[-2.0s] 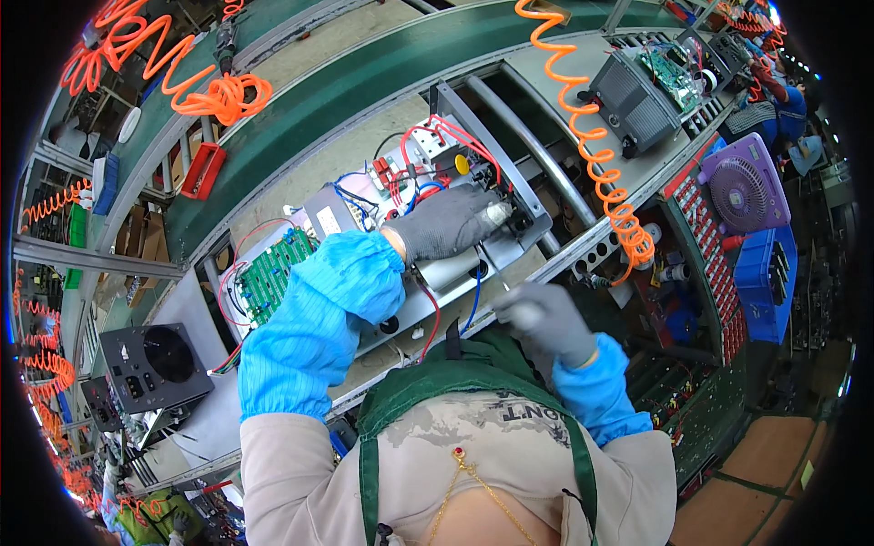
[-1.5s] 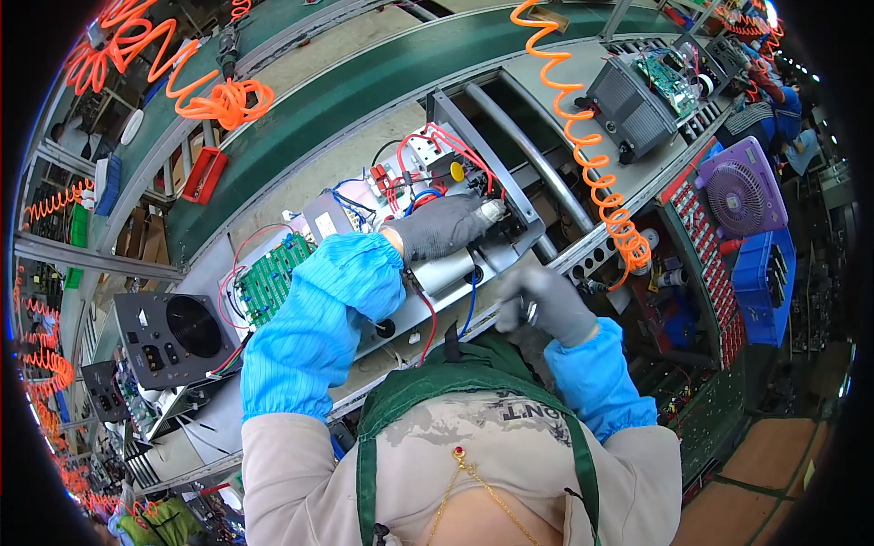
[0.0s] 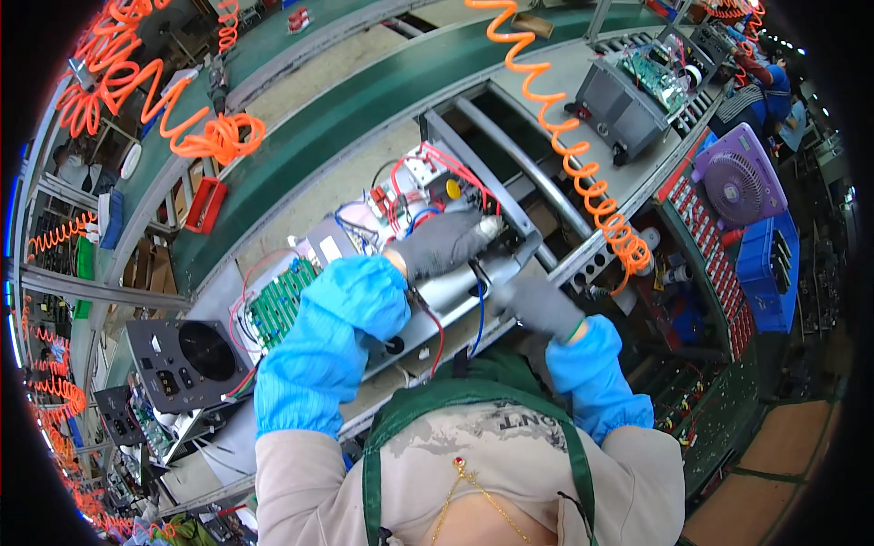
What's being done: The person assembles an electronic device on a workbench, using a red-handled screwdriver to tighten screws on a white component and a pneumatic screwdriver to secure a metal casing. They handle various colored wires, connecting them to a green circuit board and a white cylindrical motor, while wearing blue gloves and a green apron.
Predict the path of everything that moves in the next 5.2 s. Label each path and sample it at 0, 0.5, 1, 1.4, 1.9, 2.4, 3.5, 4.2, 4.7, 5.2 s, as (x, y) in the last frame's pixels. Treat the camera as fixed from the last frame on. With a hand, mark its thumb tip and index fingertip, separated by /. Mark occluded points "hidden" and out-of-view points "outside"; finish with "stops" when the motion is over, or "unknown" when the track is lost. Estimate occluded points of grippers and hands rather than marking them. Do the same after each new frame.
right hand: (506, 287)/(496, 310) (507, 312)/(498, 327) (517, 295)/(504, 318) (478, 302)/(496, 317) (472, 305)/(494, 313) (493, 306)/(492, 323) (500, 293)/(504, 316) (478, 297)/(500, 307) (477, 303)/(499, 308) (517, 291)/(508, 316)

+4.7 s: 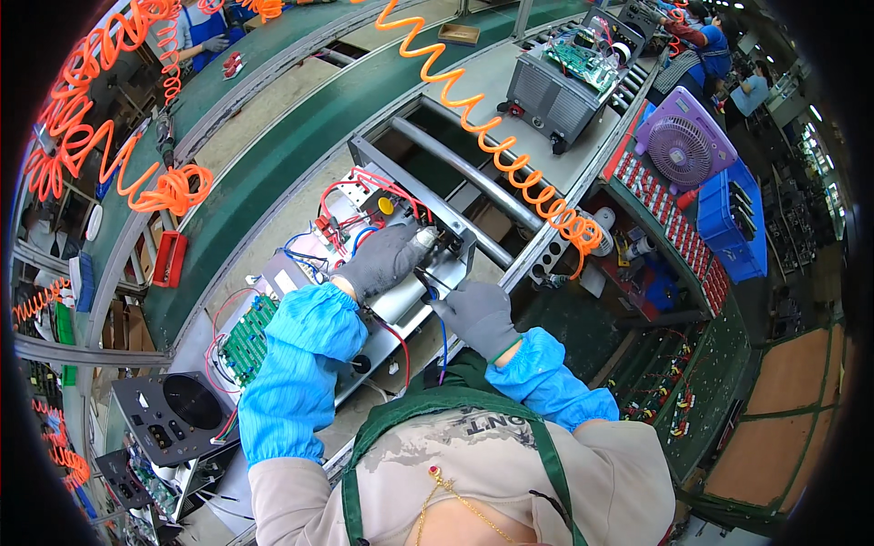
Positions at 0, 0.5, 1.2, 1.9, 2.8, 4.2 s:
right hand: (435, 308)/(458, 310) (467, 289)/(465, 315) (441, 304)/(469, 317) (464, 309)/(463, 325) (471, 311)/(469, 324) (435, 302)/(456, 308)

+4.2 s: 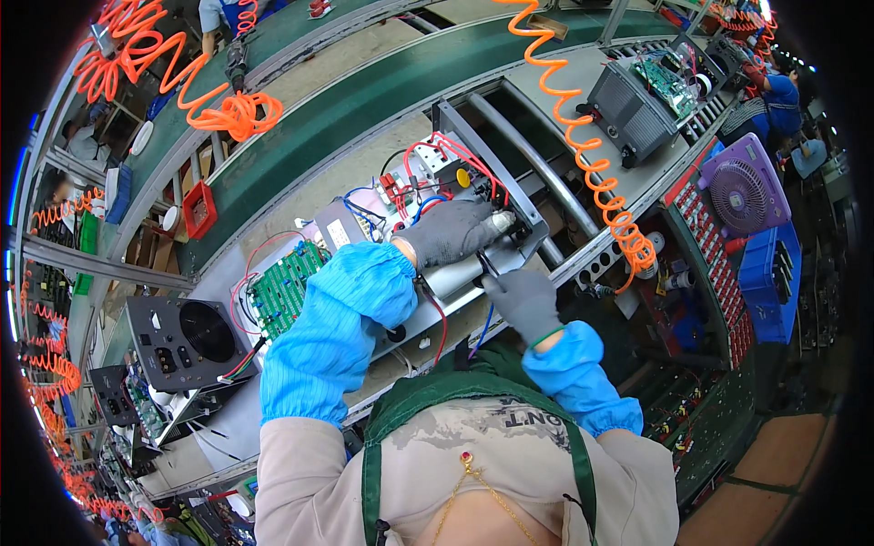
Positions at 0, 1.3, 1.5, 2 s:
metal T-handle socket wrench: (489, 268) (526, 269) (523, 341) hidden
left hand: (508, 220)/(493, 226) (497, 250)/(490, 221) (501, 348)/(520, 317) (350, 475)/(353, 470)
right hand: (484, 282)/(501, 293) (528, 310)/(530, 309) (539, 356)/(530, 345) (534, 228)/(541, 227)

